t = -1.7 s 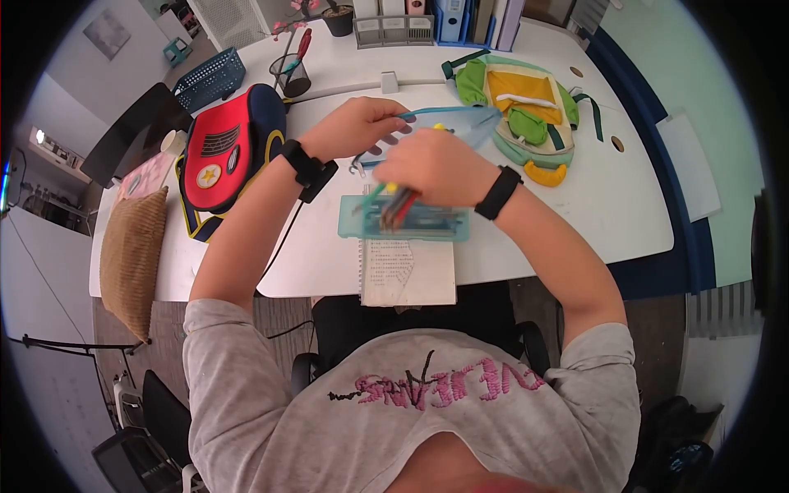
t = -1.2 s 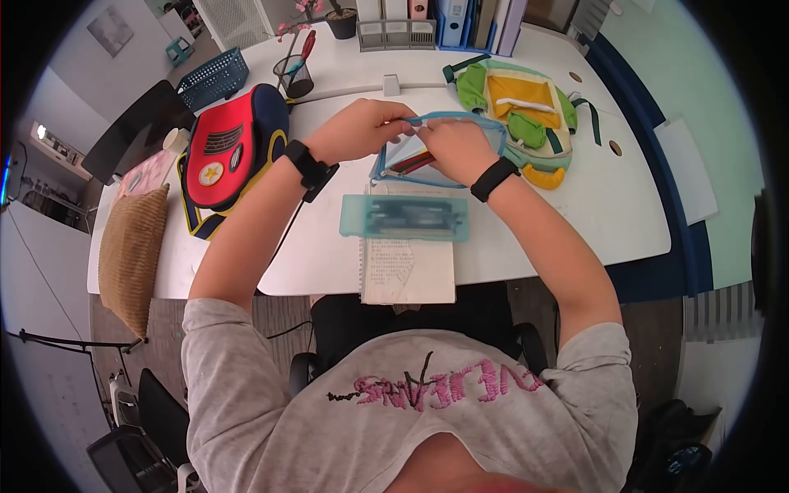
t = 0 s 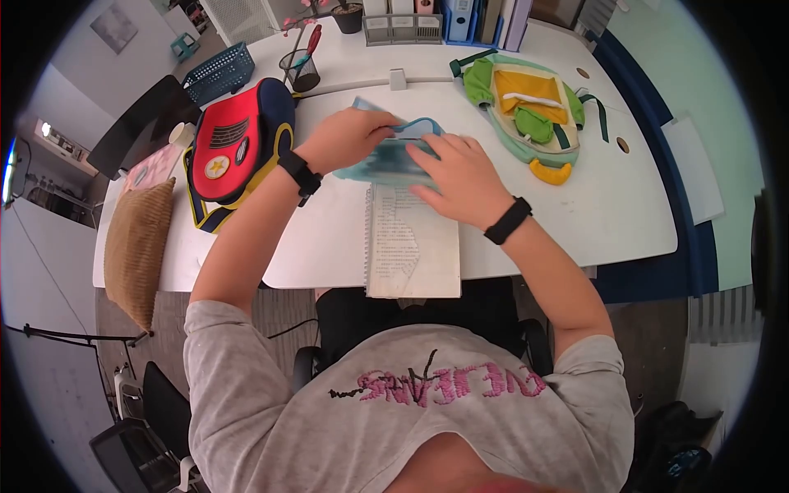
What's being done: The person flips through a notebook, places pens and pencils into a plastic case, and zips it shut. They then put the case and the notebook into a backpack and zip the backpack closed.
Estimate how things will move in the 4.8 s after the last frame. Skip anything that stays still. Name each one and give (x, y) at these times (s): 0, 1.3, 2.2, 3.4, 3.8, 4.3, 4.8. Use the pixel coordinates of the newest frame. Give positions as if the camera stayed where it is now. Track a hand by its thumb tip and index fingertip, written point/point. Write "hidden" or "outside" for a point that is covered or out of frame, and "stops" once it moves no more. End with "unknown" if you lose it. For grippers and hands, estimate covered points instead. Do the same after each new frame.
bunch of pens and pencils: hidden hidden (378, 137) (401, 162) (394, 162) hidden hidden
blue mesh zipper pouch: (397, 136) (400, 140) (380, 157) (435, 186) (427, 183) stops
teal plastic pencil case: (394, 164) (401, 160) (422, 139) (433, 178) (422, 176) stops
left hand: (387, 130)/(394, 126) (385, 127)/(388, 121) (364, 106)/(374, 86) (404, 218)/(413, 202) (420, 249)/(427, 232) (399, 247)/(404, 232) (407, 246)/(416, 231)
right hand: (417, 191)/(413, 155) (385, 202)/(399, 162) (441, 155)/(421, 123) (409, 216)/(409, 178) (419, 257)/(412, 234) (410, 252)/(417, 242) (424, 245)/(426, 241)

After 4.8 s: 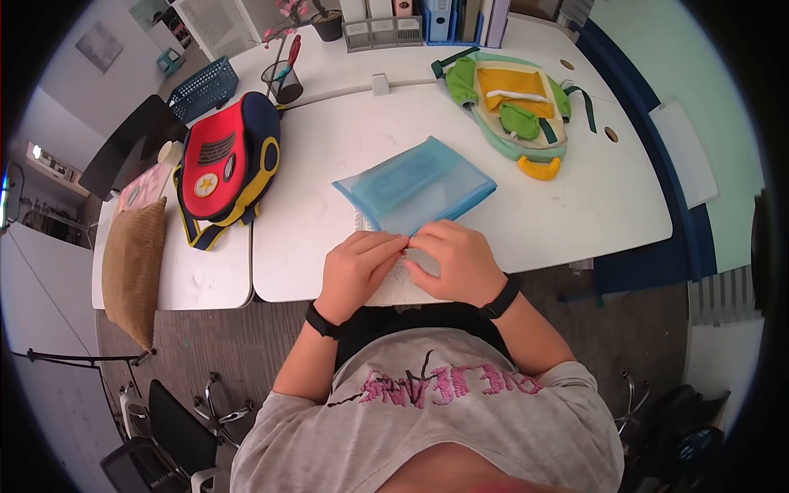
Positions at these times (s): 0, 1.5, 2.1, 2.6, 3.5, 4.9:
bunch of pens and pencils: hidden (365, 238) (365, 238) (365, 238) (365, 238) (350, 217)
blue mesh zipper pouch: (415, 189) (409, 222) (408, 242) (413, 239) (414, 238) (385, 243)
teal plastic pencil case: (407, 180) (393, 215) (394, 242) (401, 239) (400, 238) (378, 241)
green and yellow backpack: (513, 106) (513, 106) (513, 106) (504, 117) (497, 132) (494, 137)
left hand: (396, 254)/(404, 239) (417, 315)/(423, 287) (372, 272)/(362, 272) (372, 268)/(363, 271) (370, 264)/(364, 262) (368, 255)/(350, 229)
right hand: (412, 253)/(415, 248) (465, 195)/(467, 170) (463, 251)/(455, 214) (505, 168)/(508, 161) (507, 155)/(495, 144) (515, 135)/(510, 110)

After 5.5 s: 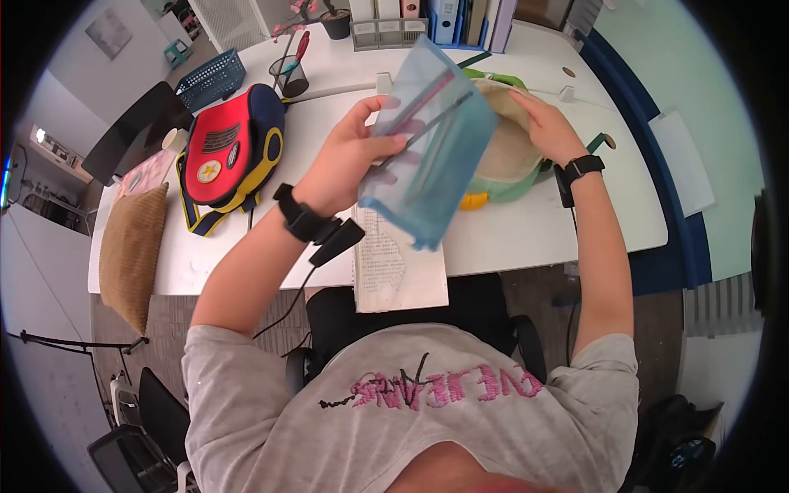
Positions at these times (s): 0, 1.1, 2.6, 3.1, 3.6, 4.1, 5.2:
blue mesh zipper pouch: (428, 142) (499, 167) hidden hidden hidden hidden (452, 143)
stack of notebooks and books: (399, 256) (399, 256) (387, 211) (374, 204) (375, 206) (384, 200) (417, 220)
green and yellow backpack: (508, 142) (492, 138) (484, 142) stops
left hand: (404, 141)/(401, 112) (491, 135)/(504, 122) (371, 224)/(354, 187) (360, 244)/(357, 204) (362, 242)/(360, 204) (371, 223)/(368, 190) (401, 236)/(405, 203)
right hand: (532, 113)/(511, 90) (514, 120)/(482, 93) (416, 236)/(428, 185) (412, 222)/(437, 154) (401, 231)/(410, 190) (408, 242)/(407, 199) (508, 108)/(509, 102)

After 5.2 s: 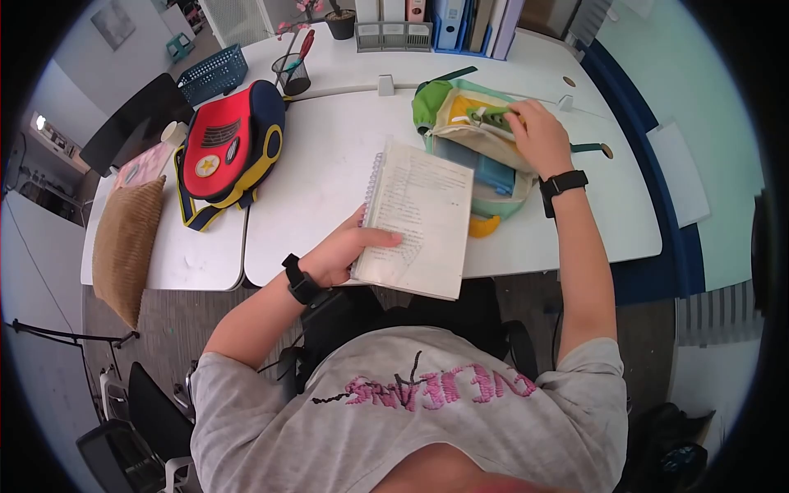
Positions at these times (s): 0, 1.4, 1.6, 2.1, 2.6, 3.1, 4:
stack of notebooks and books: (415, 222) (488, 194) (503, 199) (501, 189) (494, 159) hidden hidden
green and yellow backpack: (483, 143) (488, 131) (490, 131) (492, 129) (494, 142) (483, 150) (484, 145)
left hand: (399, 237)/(403, 205) (480, 190)/(471, 174) (496, 191)/(493, 178) (493, 183)/(491, 176) (484, 124)/(485, 121) (438, 206)/(438, 177) (418, 145)/(414, 143)
right hand: (509, 115)/(510, 110) (530, 146)/(518, 118) (521, 157)/(499, 125) (532, 151)/(519, 134) (530, 155)/(515, 139) (523, 207)/(531, 169) (473, 222)/(472, 204)

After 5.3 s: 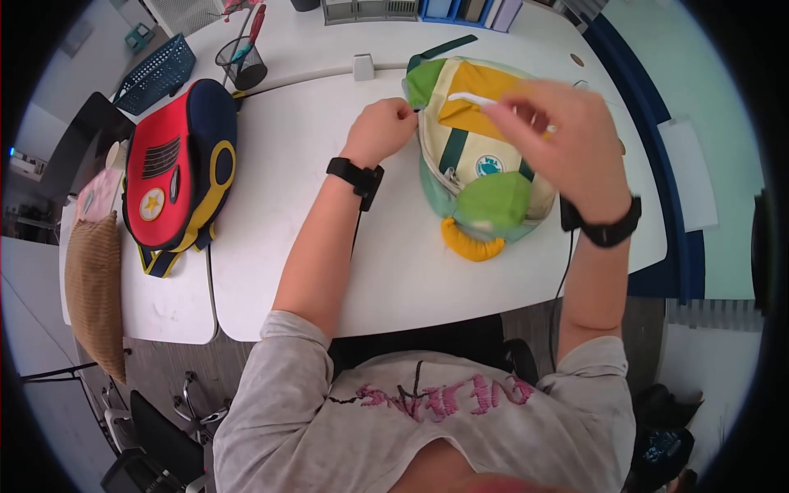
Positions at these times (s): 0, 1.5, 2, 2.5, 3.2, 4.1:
left hand: (414, 117)/(407, 123) (415, 116)/(415, 121) (421, 115)/(420, 120) (419, 115)/(413, 119) (431, 147)/(424, 153) (441, 173)/(438, 177)
right hand: (488, 115)/(507, 114) (499, 123)/(496, 89) (480, 110)/(473, 96) (442, 108)/(428, 105) (452, 90)/(442, 87) (461, 212)/(489, 220)

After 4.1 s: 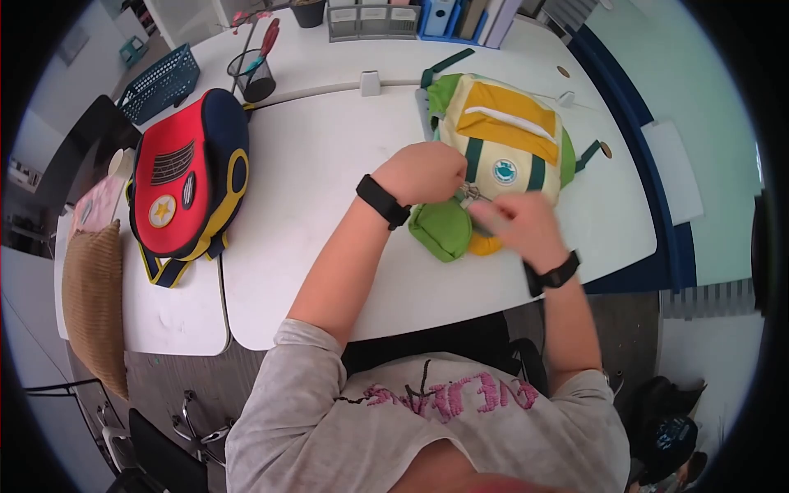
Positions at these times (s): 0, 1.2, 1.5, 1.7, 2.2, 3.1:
left hand: (452, 180)/(448, 183) (463, 189)/(457, 186) (462, 186)/(455, 187) (459, 187)/(451, 190) (467, 189)/(469, 179) (456, 195)/(454, 186)
right hand: (473, 213)/(497, 221) (442, 224)/(458, 237) (573, 167)/(543, 168) (487, 206)/(485, 207) (475, 199)/(479, 208) (569, 170)/(567, 173)

